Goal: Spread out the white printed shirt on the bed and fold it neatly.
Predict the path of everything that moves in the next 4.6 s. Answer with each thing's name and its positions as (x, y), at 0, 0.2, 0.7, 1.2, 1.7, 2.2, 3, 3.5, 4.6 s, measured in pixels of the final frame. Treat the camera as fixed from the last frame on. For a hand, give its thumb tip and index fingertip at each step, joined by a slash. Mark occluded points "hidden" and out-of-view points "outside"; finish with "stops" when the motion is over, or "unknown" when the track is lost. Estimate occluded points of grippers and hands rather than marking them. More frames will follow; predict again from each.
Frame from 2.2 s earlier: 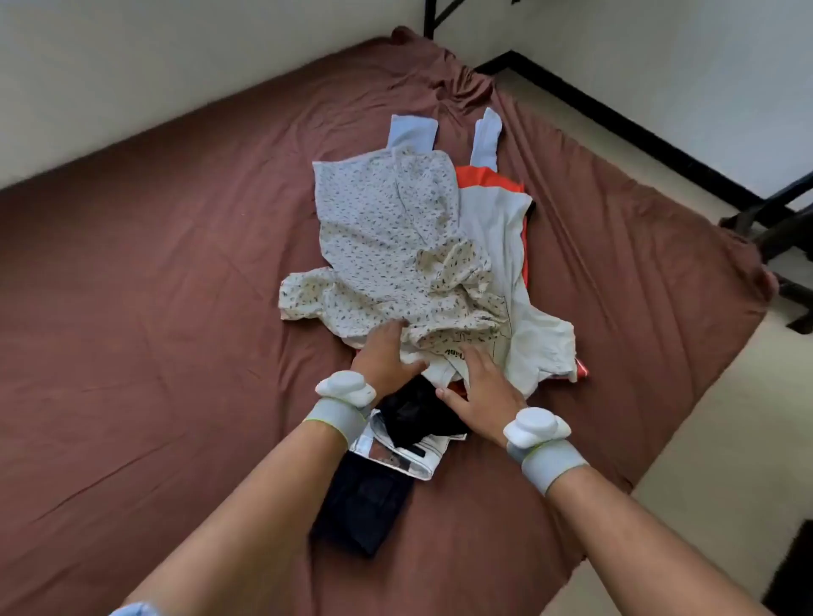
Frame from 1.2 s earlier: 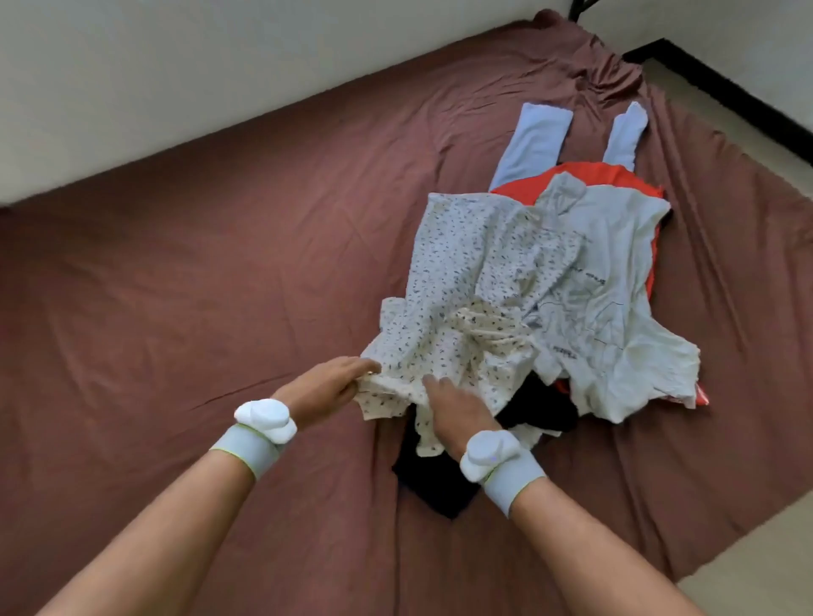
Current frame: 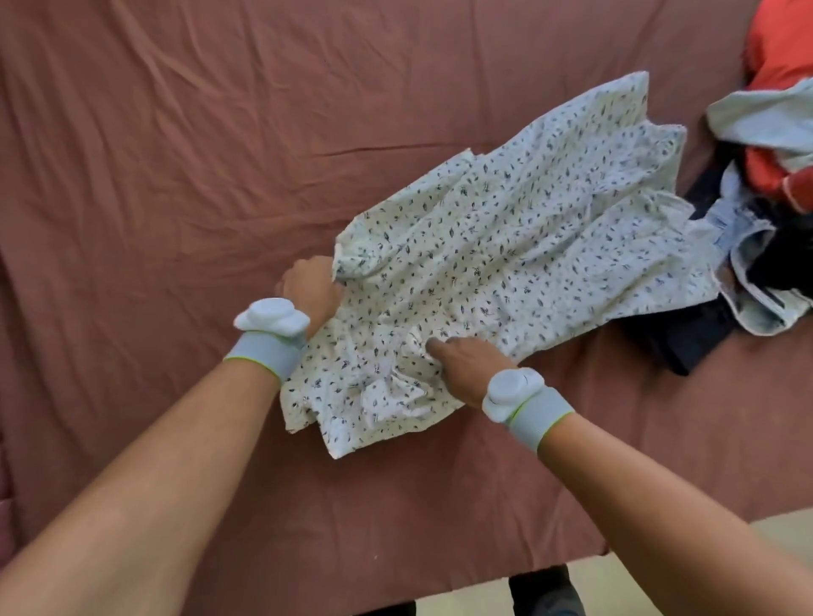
white printed shirt: (495, 260) (431, 266) (378, 290) (391, 356) (393, 355) (335, 231) (320, 272) (308, 230) (315, 264)
left hand: (339, 282)/(336, 282) (225, 235)/(226, 225) (390, 465)/(381, 373) (367, 514)/(385, 485) (266, 245)/(217, 212) (253, 201)/(180, 156) (200, 420)/(163, 408) (78, 281)/(103, 279) (169, 364)/(153, 371)
right hand: (452, 361)/(436, 344) (367, 421)/(353, 384) (444, 417)/(431, 333) (477, 495)/(475, 459) (461, 249)/(437, 194) (411, 201)/(396, 117) (423, 401)/(412, 389) (468, 274)/(449, 242) (343, 347)/(318, 319)

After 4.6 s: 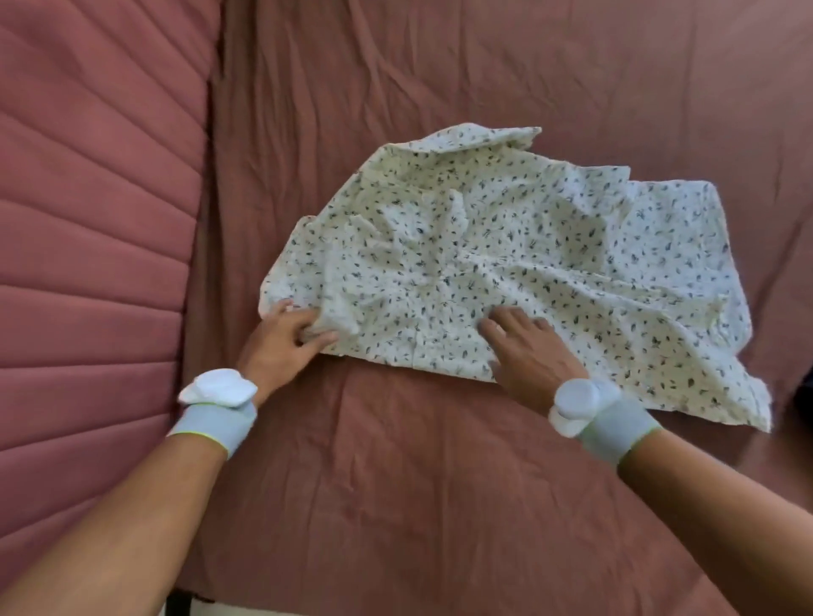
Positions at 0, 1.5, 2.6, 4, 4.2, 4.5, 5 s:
white printed shirt: (508, 273) (511, 197) (427, 394) (489, 360) (489, 372) (481, 368) (478, 361)
left hand: (344, 334)/(324, 337) (414, 381)/(388, 349) (413, 488)/(425, 471) (572, 286)/(565, 231) (528, 302)/(513, 251) (442, 362)/(409, 308) (324, 378)/(307, 381)
right hand: (499, 359)/(478, 326) (741, 337)/(680, 261) (542, 506)/(535, 454) (646, 395)/(629, 373) (718, 378)/(698, 358) (557, 461)/(538, 403) (443, 612)/(434, 566)

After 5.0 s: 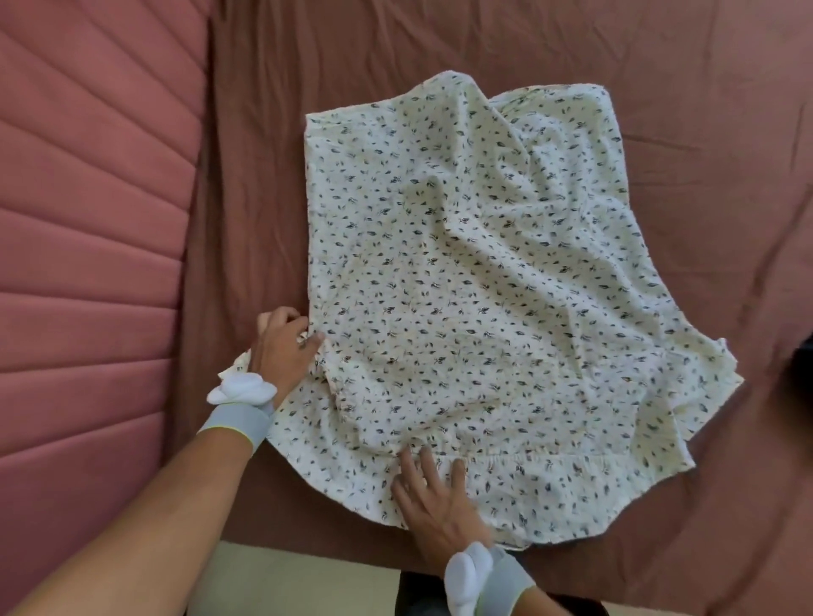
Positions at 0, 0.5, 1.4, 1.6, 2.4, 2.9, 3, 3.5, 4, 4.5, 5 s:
white printed shirt: (476, 318) (509, 234) (628, 148) (606, 157) (564, 186) (557, 211) (581, 193) hidden (452, 201) (452, 255) (451, 258)
left hand: (322, 330)/(306, 332) (384, 84)/(405, 90) (526, 152)/(529, 132) (478, 224)/(474, 196) (549, 355)/(545, 303) (471, 339)/(508, 311) (440, 291)/(479, 255) unknown
right hand: (432, 551)/(425, 511) (621, 222)/(615, 232) (581, 350)/(547, 303) (594, 319)/(577, 267) (628, 310)/(608, 286) (661, 362)/(639, 335) (660, 336)/(644, 313) unknown

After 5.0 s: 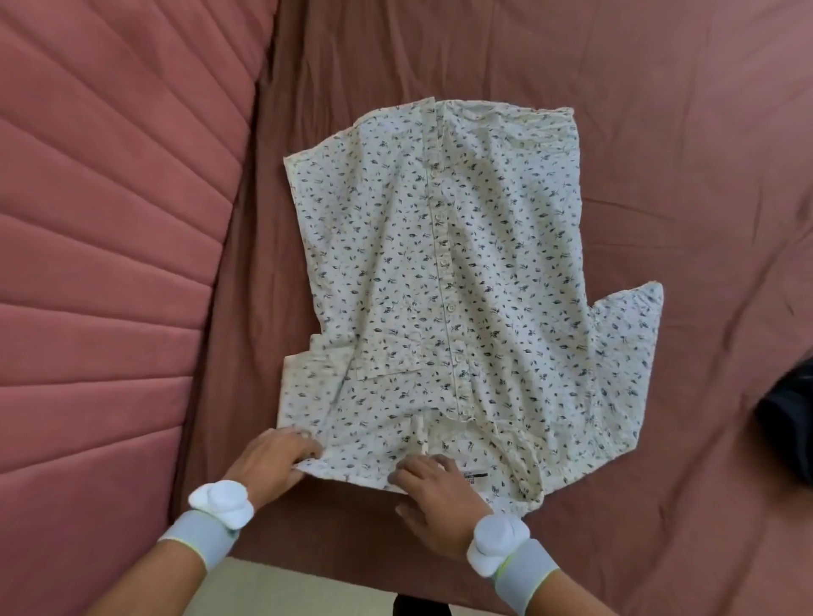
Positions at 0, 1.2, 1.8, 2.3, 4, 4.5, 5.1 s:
white printed shirt: (457, 298) (445, 305) (435, 298) (422, 306) (486, 277) (662, 261) (625, 256)
left hand: (298, 469)/(320, 455) (385, 330)/(386, 277) (508, 242)/(469, 233) (478, 238)/(472, 207) (365, 237)/(378, 245) (597, 245)/(583, 210) (487, 245)/(493, 240)
right hand: (403, 505)/(391, 479) (601, 365)/(616, 357) (413, 419)/(387, 381) (384, 420)/(407, 363) (410, 390)/(398, 358) (744, 338)/(801, 339) (554, 395)/(522, 371)

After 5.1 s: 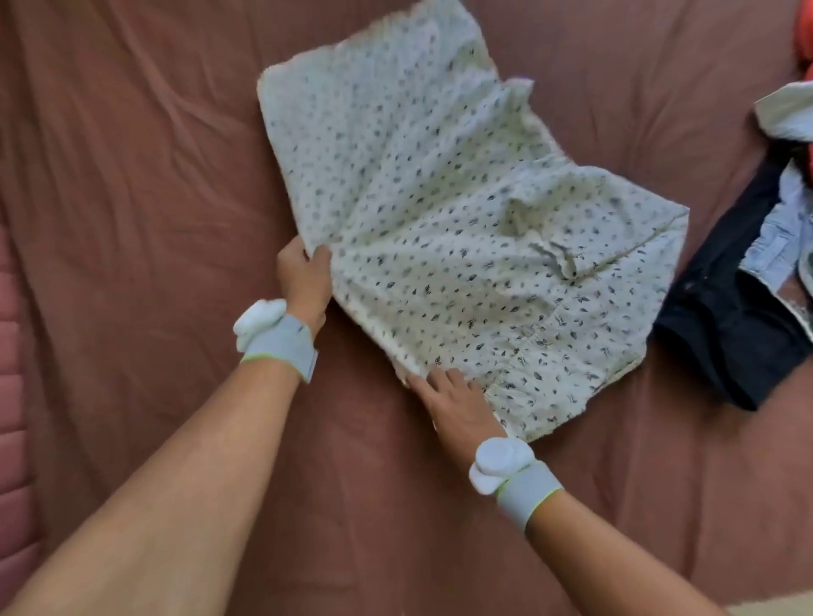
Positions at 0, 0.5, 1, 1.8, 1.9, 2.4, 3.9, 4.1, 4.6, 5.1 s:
white printed shirt: (464, 229) (436, 330) (428, 337) (380, 296) (378, 307) (380, 315) (372, 328) (376, 338) (379, 361) (381, 354)
left hand: (316, 270)/(323, 261) (327, 403)/(317, 378) (229, 443)/(226, 429) (176, 211)/(143, 179) (213, 273)/(150, 249) (214, 429)/(197, 408) (192, 551)/(172, 545) (197, 589)/(172, 588) (269, 564)/(269, 570) (505, 499)/(460, 462)
right hand: (444, 408)/(409, 389) (504, 425)/(491, 413) (471, 358)/(439, 317) (427, 182)/(437, 94) (408, 252)/(416, 170) (391, 502)/(364, 480) (504, 513)/(499, 451) (520, 521)/(534, 470) (575, 463)/(563, 437) (566, 492)/(623, 461)

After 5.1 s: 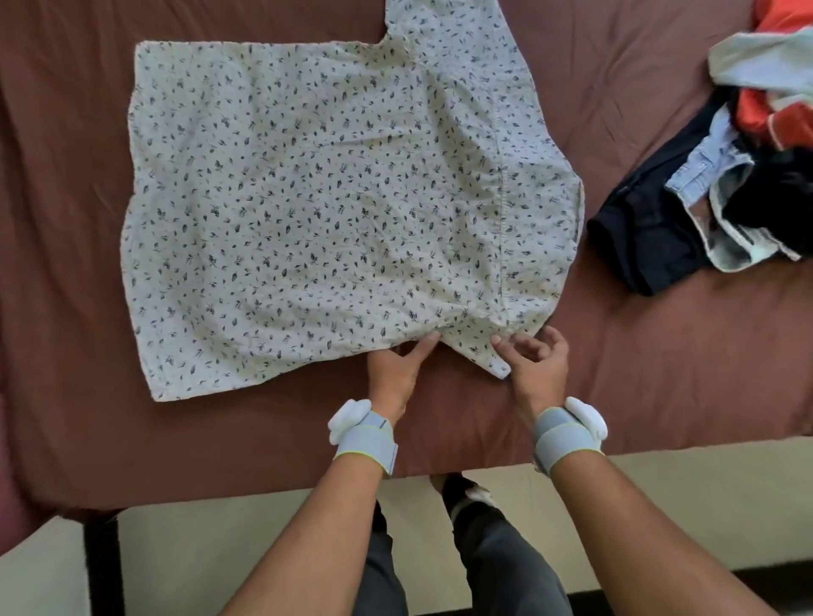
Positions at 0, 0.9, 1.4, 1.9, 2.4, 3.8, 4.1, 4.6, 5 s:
white printed shirt: (349, 203) (367, 212) (343, 182) (341, 179) (329, 159) (298, 220) (308, 219) stops
left hand: (439, 337)/(407, 311) (450, 428)/(442, 413) (284, 317)/(256, 293) (191, 307)/(192, 297) (159, 217)/(155, 202) (308, 239)/(289, 206) (357, 211)/(336, 195) (333, 301)/(342, 292) (352, 252)/(337, 251)
right hand: (491, 342)/(542, 331) (517, 421)/(515, 398) (502, 274)/(515, 250) (458, 223)/(486, 186) (496, 94)/(502, 98) (429, 205)/(458, 180) (421, 192)/(437, 176) (471, 290)/(453, 283) (467, 298)/(452, 291)

